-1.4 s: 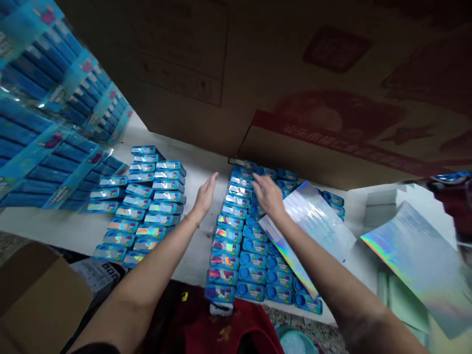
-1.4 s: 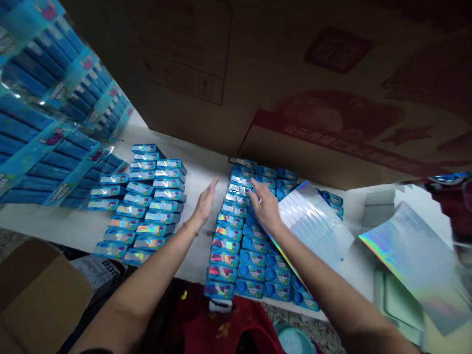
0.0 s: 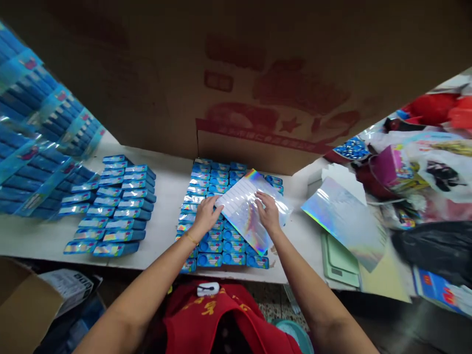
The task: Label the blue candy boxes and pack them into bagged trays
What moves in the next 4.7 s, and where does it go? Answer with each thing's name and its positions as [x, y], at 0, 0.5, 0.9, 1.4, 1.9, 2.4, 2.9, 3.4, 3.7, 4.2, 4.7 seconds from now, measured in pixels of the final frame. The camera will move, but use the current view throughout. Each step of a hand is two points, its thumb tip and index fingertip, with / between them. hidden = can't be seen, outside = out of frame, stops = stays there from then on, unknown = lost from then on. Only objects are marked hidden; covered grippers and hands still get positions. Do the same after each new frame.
holographic sticker sheet: [251, 209] [254, 221] [252, 237] [247, 244] [252, 239] [248, 231] stops
holographic label strip: hidden hidden hidden hidden [251, 188] [202, 179] [194, 166] [196, 167] [201, 169] stops
bunch of blue candy boxes: [187, 246] [187, 246] [187, 246] [187, 246] [187, 246] [187, 246] [187, 246] [187, 246] [187, 246] [187, 245] [171, 244]
left hand: [220, 205]/[220, 197] [242, 190]/[242, 188] [244, 190]/[245, 190] [246, 204]/[243, 199] [239, 193]/[239, 193] [199, 177]/[197, 174] [187, 164]/[184, 159] [190, 170]/[190, 165] [179, 184]/[180, 179] [198, 253]/[197, 231] [175, 251]/[179, 232]
right hand: [258, 200]/[253, 196] [259, 182]/[254, 175] [259, 188]/[256, 183] [251, 201]/[245, 198] [258, 186]/[255, 189] [210, 178]/[212, 180] [201, 166]/[200, 167] [202, 168]/[200, 166] [213, 178]/[208, 171] [192, 267]/[194, 237] [176, 254]/[176, 234]

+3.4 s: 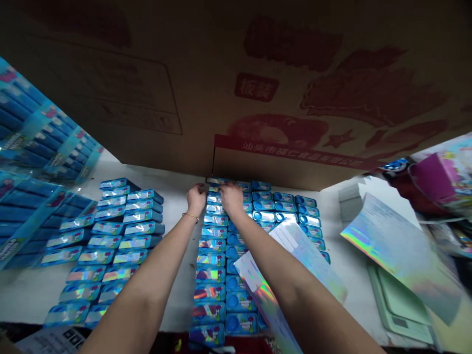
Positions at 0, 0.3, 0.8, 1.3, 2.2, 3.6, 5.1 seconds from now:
bunch of blue candy boxes: [209, 303] [209, 303] [213, 308] [191, 304] [176, 317] [156, 287] [158, 292]
bunch of blue candy boxes: [213, 239] [213, 239] [213, 239] [213, 239] [213, 239] [215, 237] [170, 231]
bunch of blue candy boxes: [215, 199] [215, 199] [215, 199] [215, 199] [215, 199] [215, 199] [184, 191]
left hand: [205, 192]/[204, 186] [195, 213]/[195, 205] [228, 317]/[223, 283] [195, 314]/[200, 283] [177, 351]/[156, 319] [214, 265]/[222, 230] [149, 305]/[134, 270]
right hand: [222, 192]/[218, 188] [238, 206]/[231, 196] [223, 342]/[220, 291] [197, 319]/[195, 287] [195, 342]/[183, 311] [218, 262]/[220, 235] [182, 213]/[178, 185]

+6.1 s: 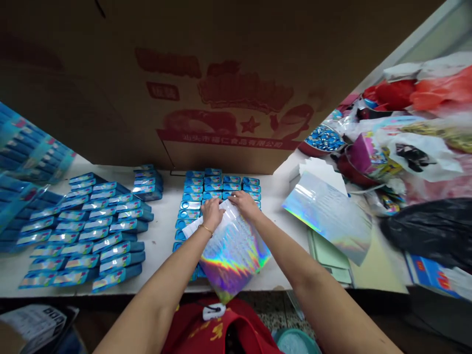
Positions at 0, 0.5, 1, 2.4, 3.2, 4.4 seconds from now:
holographic sticker sheet: [230, 248] [237, 243] [241, 228] [241, 228] [236, 231] [245, 234]
holographic label strip: hidden hidden [219, 231] [177, 263] hidden hidden
left hand: [224, 210]/[222, 202] [233, 203]/[232, 197] [203, 217]/[212, 217] [169, 262]/[168, 255] [205, 225]/[203, 215] [231, 230]/[225, 210]
right hand: [233, 202]/[227, 198] [252, 207]/[250, 207] [227, 234]/[228, 237] [187, 258]/[190, 262] [255, 198]/[255, 190] [255, 195]/[252, 195]

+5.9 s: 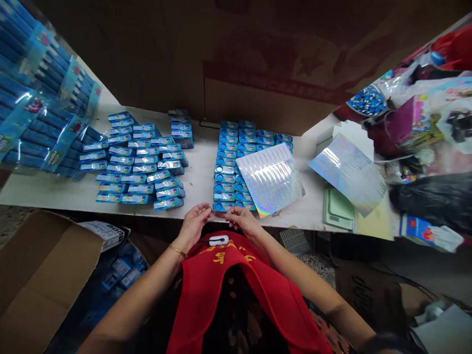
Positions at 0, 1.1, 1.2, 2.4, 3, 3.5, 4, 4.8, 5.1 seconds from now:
holographic sticker sheet: [270, 179] [270, 179] [271, 178] [268, 181] [263, 182] [252, 214] [253, 207] [274, 182] [275, 185]
holographic label strip: [219, 213] [223, 198] [223, 198] hidden hidden hidden hidden hidden hidden
left hand: [210, 208]/[209, 204] [207, 203]/[204, 197] [209, 198]/[207, 193] [227, 172]/[217, 153] [227, 171]/[230, 170] [241, 197]/[249, 187] [194, 170]/[202, 184] [257, 175]/[257, 183] [250, 177]/[249, 183]
right hand: [225, 215]/[228, 217] [247, 198]/[240, 191] [263, 184]/[259, 177] [313, 156]/[310, 141] [295, 163]/[298, 139] [267, 186]/[248, 188] [306, 177]/[296, 178] [256, 187]/[247, 182] [259, 185]/[247, 183]

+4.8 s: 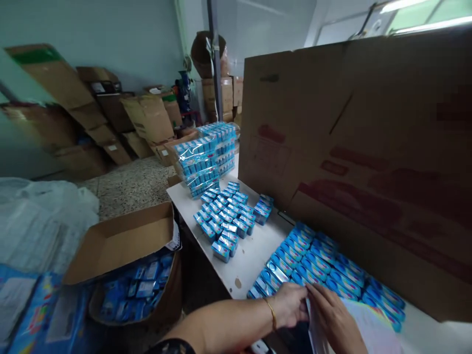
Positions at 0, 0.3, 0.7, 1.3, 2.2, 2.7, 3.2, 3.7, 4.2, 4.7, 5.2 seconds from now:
holographic sticker sheet: [347, 329] [350, 340] [353, 343] [359, 340] [359, 340] [353, 331] [356, 326] [352, 325] stops
holographic label strip: hidden hidden hidden [291, 281] [272, 273] hidden hidden hidden [273, 274] stops
left hand: [317, 287]/[315, 297] [308, 285]/[305, 291] [319, 292]/[319, 296] [279, 267]/[281, 267] [266, 265]/[265, 258] [314, 287]/[311, 284] [316, 278]/[308, 285] [274, 249]/[276, 253] [271, 252]/[268, 251] [271, 258]/[270, 258] [319, 283]/[319, 283]
right hand: [311, 301]/[303, 288] [317, 306]/[304, 291] [327, 307]/[320, 302] [302, 288]/[301, 292] [281, 281]/[282, 281] [327, 296]/[320, 279] [332, 313]/[322, 299] [288, 262]/[286, 268] [282, 263]/[279, 267] [282, 273]/[281, 266] [331, 292]/[328, 280]

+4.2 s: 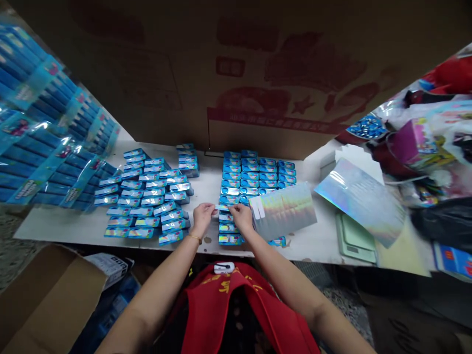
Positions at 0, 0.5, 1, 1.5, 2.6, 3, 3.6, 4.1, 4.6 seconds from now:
holographic label strip: hidden hidden hidden [276, 210] [224, 198] [229, 199] stops
holographic label strip: hidden hidden hidden hidden hidden hidden hidden [275, 199] [234, 192]
left hand: [217, 205]/[214, 206] [219, 207]/[219, 207] [259, 199]/[258, 198] [253, 198]/[253, 197] [219, 196]/[216, 190] [216, 197]/[216, 193] unknown
right hand: [229, 207]/[229, 210] [233, 213]/[230, 207] [267, 199]/[262, 191] [281, 201]/[276, 203] [231, 196]/[231, 199] [240, 200]/[235, 196] [269, 198]/[265, 195] [284, 194]/[281, 198] [243, 189]/[242, 191]

